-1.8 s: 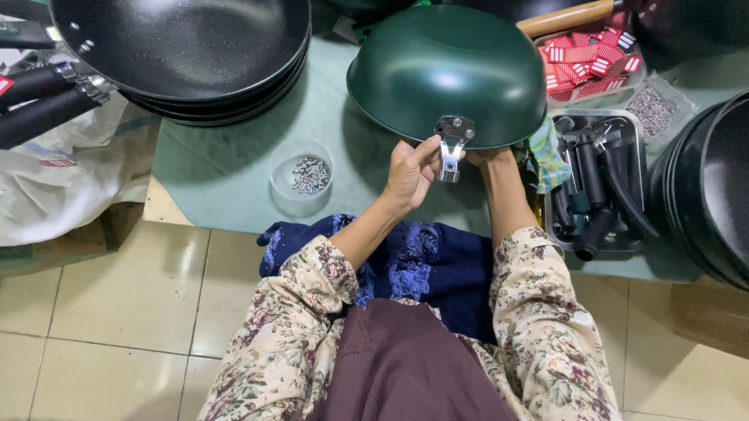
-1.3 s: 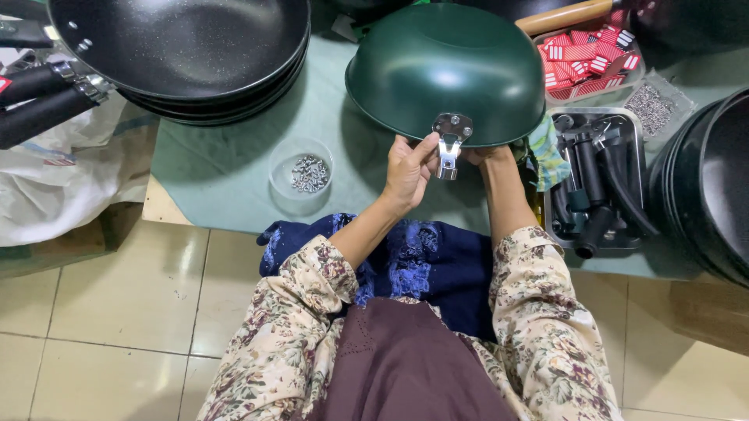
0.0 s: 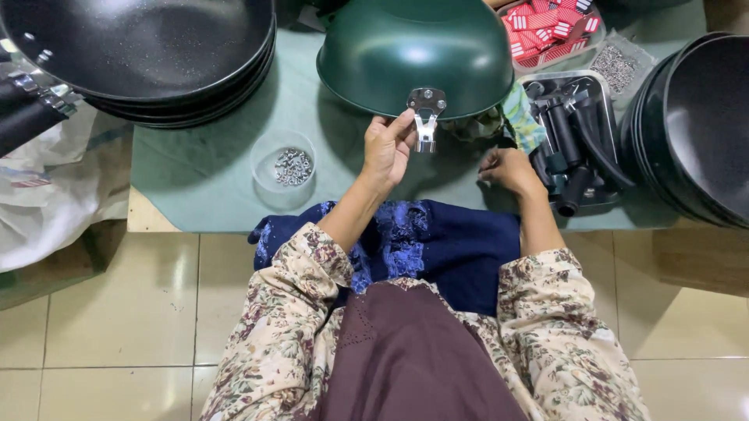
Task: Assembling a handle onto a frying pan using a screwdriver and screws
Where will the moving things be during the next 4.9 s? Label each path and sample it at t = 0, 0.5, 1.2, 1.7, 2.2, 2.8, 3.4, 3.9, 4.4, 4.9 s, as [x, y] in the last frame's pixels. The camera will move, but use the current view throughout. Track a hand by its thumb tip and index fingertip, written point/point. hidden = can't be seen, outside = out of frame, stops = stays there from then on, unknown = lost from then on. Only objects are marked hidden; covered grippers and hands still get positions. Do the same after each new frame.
small metal nut: hidden hidden [458, 113] hidden hidden hidden hidden hidden [408, 105] [409, 105]
right hand: [479, 174]/[482, 168] [479, 174]/[479, 171] [462, 121]/[458, 108] [412, 101]/[409, 95] [410, 101]/[407, 104] [404, 95]/[411, 101] [401, 98]/[419, 103] [404, 101]/[410, 102] [441, 97]/[421, 103] [445, 104]/[413, 103]

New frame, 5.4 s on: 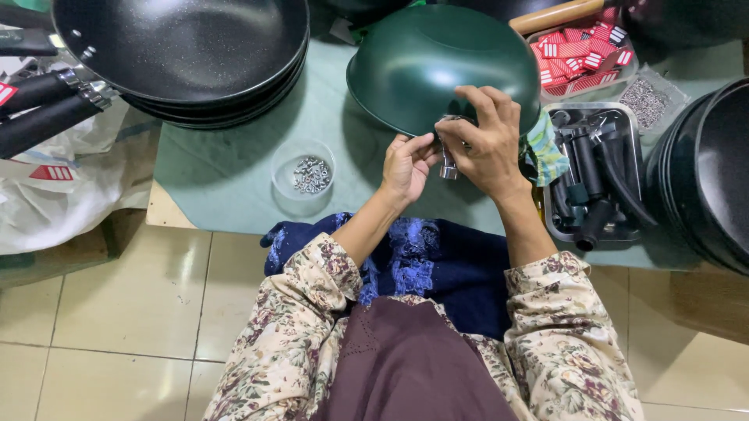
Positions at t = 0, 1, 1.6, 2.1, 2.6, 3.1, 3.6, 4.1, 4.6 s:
green wok with metal handle bracket: [442, 72] [444, 74] [443, 71] [440, 67] [440, 66] [438, 69] [455, 75] [452, 60] [436, 56]
small metal nut: [441, 127] [440, 126] [435, 125] [430, 122] [427, 124] [423, 126] [400, 110] hidden hidden
left hand: [430, 136]/[424, 130] [431, 133]/[424, 128] [424, 134]/[418, 127] [383, 136]/[352, 82] [365, 101]/[376, 68] [361, 107]/[368, 70] [352, 109]/[360, 63] [343, 120]/[347, 74] [343, 115]/[340, 85]
right hand: [442, 124]/[442, 126] [522, 124]/[503, 146] [505, 119]/[490, 132] [500, 114]/[485, 129] [498, 111]/[482, 125] [524, 108]/[497, 114] [499, 108]/[506, 94] [479, 111]/[494, 102] [470, 114]/[486, 108]

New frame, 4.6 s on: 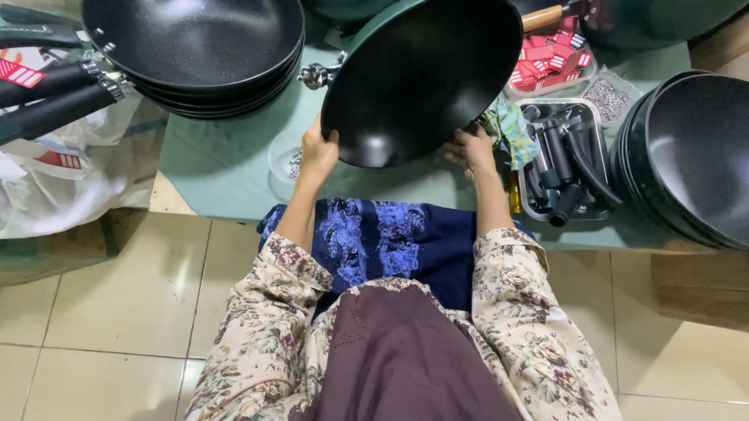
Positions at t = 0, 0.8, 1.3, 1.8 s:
green wok with metal handle bracket: [421, 77] [425, 100] [419, 105] [419, 109]
left hand: [335, 130]/[332, 103] [371, 158]/[362, 155] [367, 159]/[361, 157] [364, 160]/[362, 160]
right hand: [456, 130]/[471, 125] [501, 141]/[511, 123] stops

